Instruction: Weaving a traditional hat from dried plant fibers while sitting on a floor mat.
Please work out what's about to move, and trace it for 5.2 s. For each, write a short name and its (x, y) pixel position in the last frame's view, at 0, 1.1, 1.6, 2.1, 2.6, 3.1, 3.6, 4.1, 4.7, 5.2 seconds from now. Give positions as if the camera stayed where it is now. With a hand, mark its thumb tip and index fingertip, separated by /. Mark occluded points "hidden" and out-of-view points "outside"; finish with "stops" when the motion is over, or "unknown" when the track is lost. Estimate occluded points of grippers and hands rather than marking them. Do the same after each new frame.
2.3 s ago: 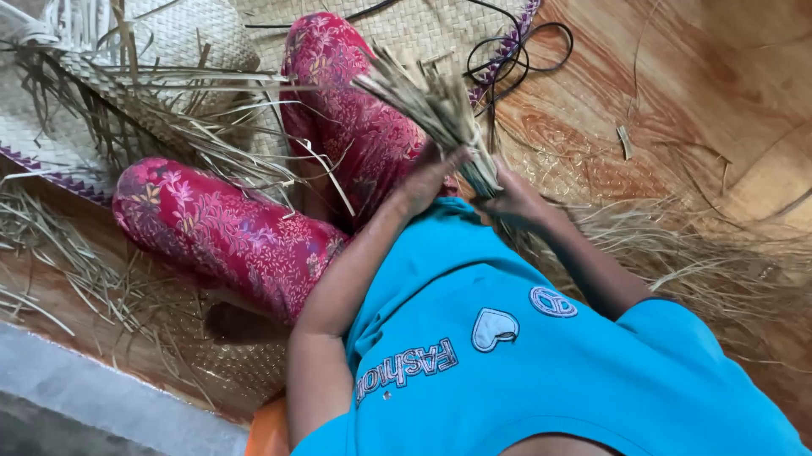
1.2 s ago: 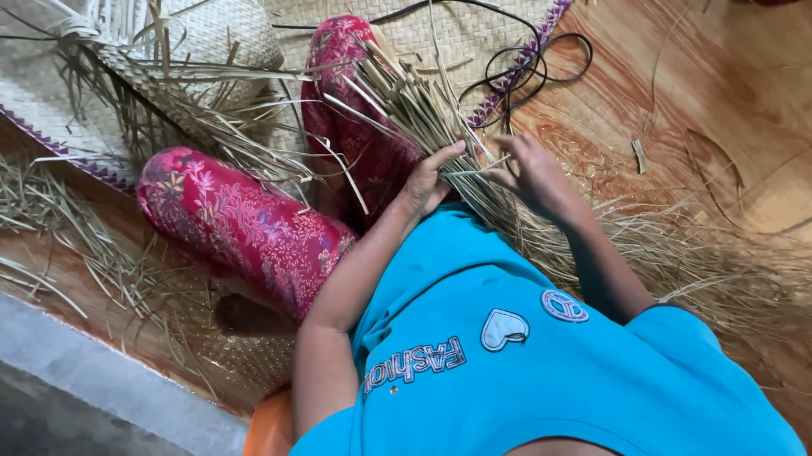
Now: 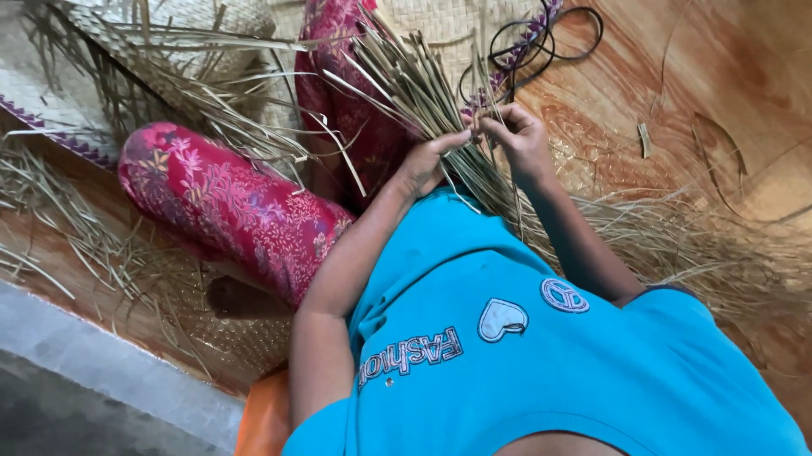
tied bundle of dried plant fibers: (472, 165) (468, 152) (468, 154) (467, 153) (466, 151) (464, 154) (464, 153) (467, 154) (493, 154) (469, 164)
left hand: (465, 134)/(472, 132) (455, 118)/(464, 117) (456, 111)/(466, 115) (446, 106)/(461, 116) (445, 105)/(462, 113) (425, 101)/(460, 106) (424, 100)/(462, 102) (468, 123)/(475, 117) (507, 148)/(488, 112) (473, 122)/(472, 104)
right hand: (477, 123)/(482, 120) (485, 115)/(486, 105) (479, 138)/(484, 134) (499, 176)/(502, 181) (492, 179)/(493, 184) (491, 158)/(490, 150) (486, 168)/(485, 158) (469, 148)/(470, 135) (471, 166)/(485, 122) (460, 197)/(473, 124)

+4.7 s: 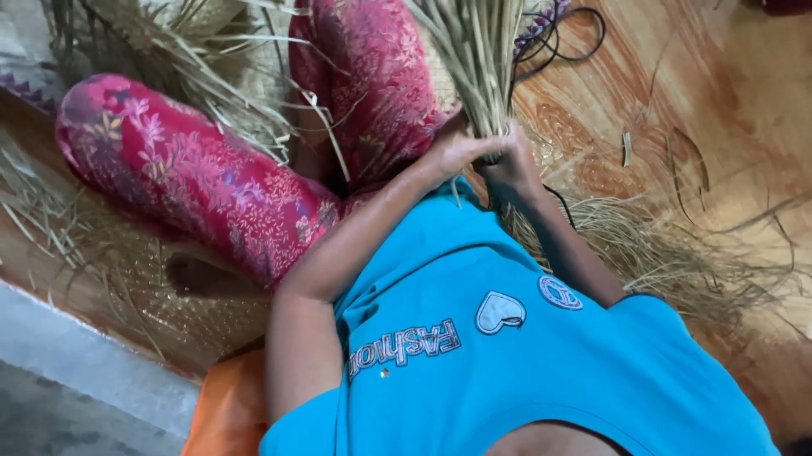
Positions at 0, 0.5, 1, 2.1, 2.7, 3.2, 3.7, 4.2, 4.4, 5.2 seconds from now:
tied bundle of dried plant fibers: (492, 152) (468, 160) (502, 164) (532, 244) (526, 227) (554, 208) (476, 190) stops
left hand: (510, 147)/(491, 108) (480, 117)/(478, 98) (522, 132)/(521, 115) (462, 208)/(465, 192) (450, 185)/(462, 170) (498, 221)/(513, 165) (484, 155)/(477, 152) (474, 129)/(480, 132) (480, 123)/(480, 135) (480, 122)/(478, 136)
right hand: (467, 162)/(487, 118) (455, 193)/(475, 119) (484, 186)/(484, 151) (520, 260)/(520, 245) (513, 233)/(523, 216) (550, 225)/(558, 215) (536, 158)/(535, 149) (521, 177)/(519, 173) (523, 224)/(520, 225) (493, 183)/(496, 183)

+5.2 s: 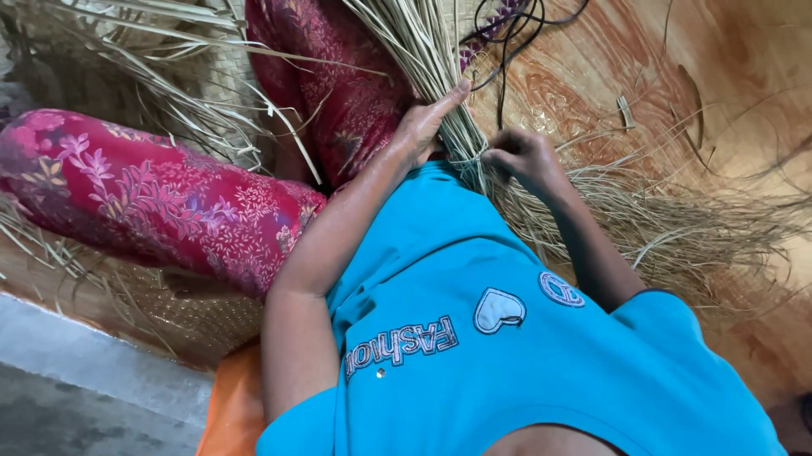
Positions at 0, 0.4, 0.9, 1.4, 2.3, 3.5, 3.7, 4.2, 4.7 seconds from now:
tied bundle of dried plant fibers: (472, 162) (465, 156) (467, 149) (476, 153) (478, 153) (476, 154) (474, 158) (467, 146) (471, 155)
left hand: (465, 91)/(467, 105) (451, 67)/(449, 90) (479, 101)/(466, 85) (488, 141)/(500, 121) (488, 140)/(496, 118) (478, 146)/(502, 94) (476, 143)/(500, 90) (464, 126)/(480, 64) (471, 142)/(496, 77)
right hand: (485, 156)/(489, 155) (462, 145)/(473, 127) (441, 52)/(452, 39) outside outside outside outside outside outside

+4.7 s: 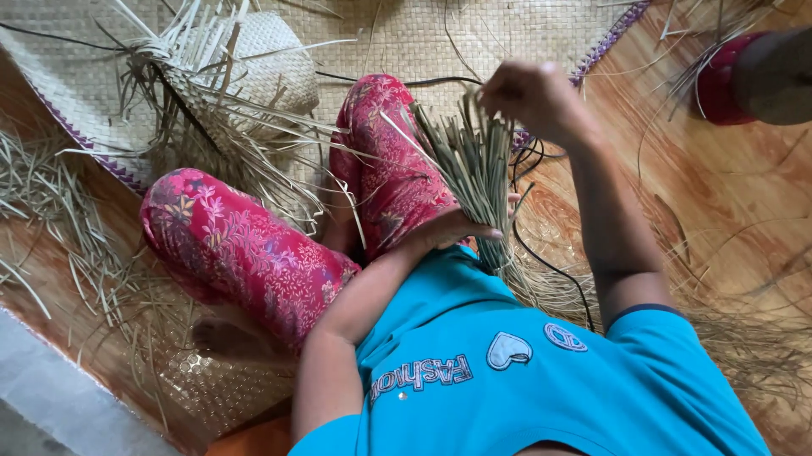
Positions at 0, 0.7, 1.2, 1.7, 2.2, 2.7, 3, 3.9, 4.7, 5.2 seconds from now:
left hand: (495, 240)/(514, 197) (524, 220)/(514, 203) (526, 219)/(519, 205) (510, 221)/(514, 186) (510, 228)/(522, 186) (498, 228)/(510, 178) (496, 215)/(503, 174) (503, 214)/(498, 183) (501, 211)/(498, 183) (503, 207)/(496, 173)
right hand: (485, 105)/(485, 99) (409, 128)/(427, 116) (429, 141)/(462, 126) (539, 62)/(503, 28) (489, 82)/(483, 73) (504, 93)/(503, 86) (526, 88)/(512, 74) (502, 152)/(503, 146) (482, 115)/(495, 75) (455, 91)/(459, 90)

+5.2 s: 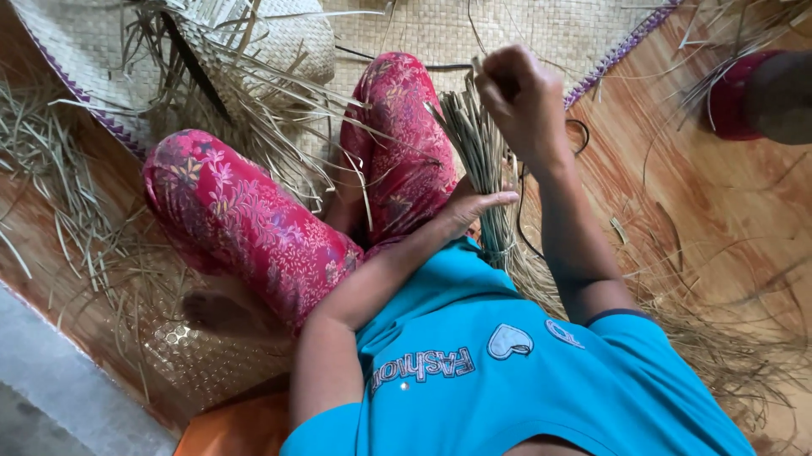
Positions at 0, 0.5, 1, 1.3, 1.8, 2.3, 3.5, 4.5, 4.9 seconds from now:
left hand: (513, 201)/(508, 166) (509, 198)/(511, 171) (510, 195)/(505, 181) (511, 198)/(503, 184) (517, 206)/(513, 187) (511, 209)/(518, 172) (508, 204)/(509, 187) (510, 214)/(519, 176) (503, 212)/(513, 176)
right hand: (482, 75)/(486, 75) (477, 120)/(485, 97) (486, 141)/(487, 131) (490, 150)/(486, 132) (488, 111)/(498, 112) (501, 107)/(509, 48) (489, 135)/(497, 108) (500, 104)/(483, 95) (504, 115)/(493, 69)

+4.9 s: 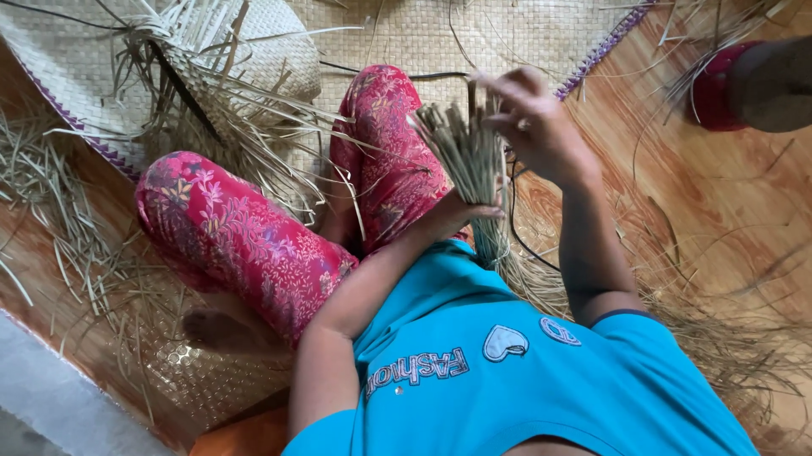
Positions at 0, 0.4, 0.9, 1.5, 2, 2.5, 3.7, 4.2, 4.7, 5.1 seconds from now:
tied bundle of dried plant fibers: (491, 241) (491, 248) (497, 224) (492, 243) (492, 236) (482, 227) (532, 321) (529, 322) (528, 292) (498, 278)
left hand: (496, 217)/(504, 181) (487, 235)/(501, 216) (500, 206)/(495, 162) (498, 227)/(505, 179) (501, 216)/(510, 191) (495, 179)/(466, 166) (432, 180)/(434, 157) unknown
right hand: (489, 123)/(476, 80) (502, 194)/(492, 94) (455, 128)/(493, 63) (481, 59)/(453, 15) (472, 111)/(442, 107) (488, 243)/(494, 169) (515, 330)/(517, 300) (510, 329)/(513, 297) (511, 307)/(514, 283) (520, 240)/(521, 236)

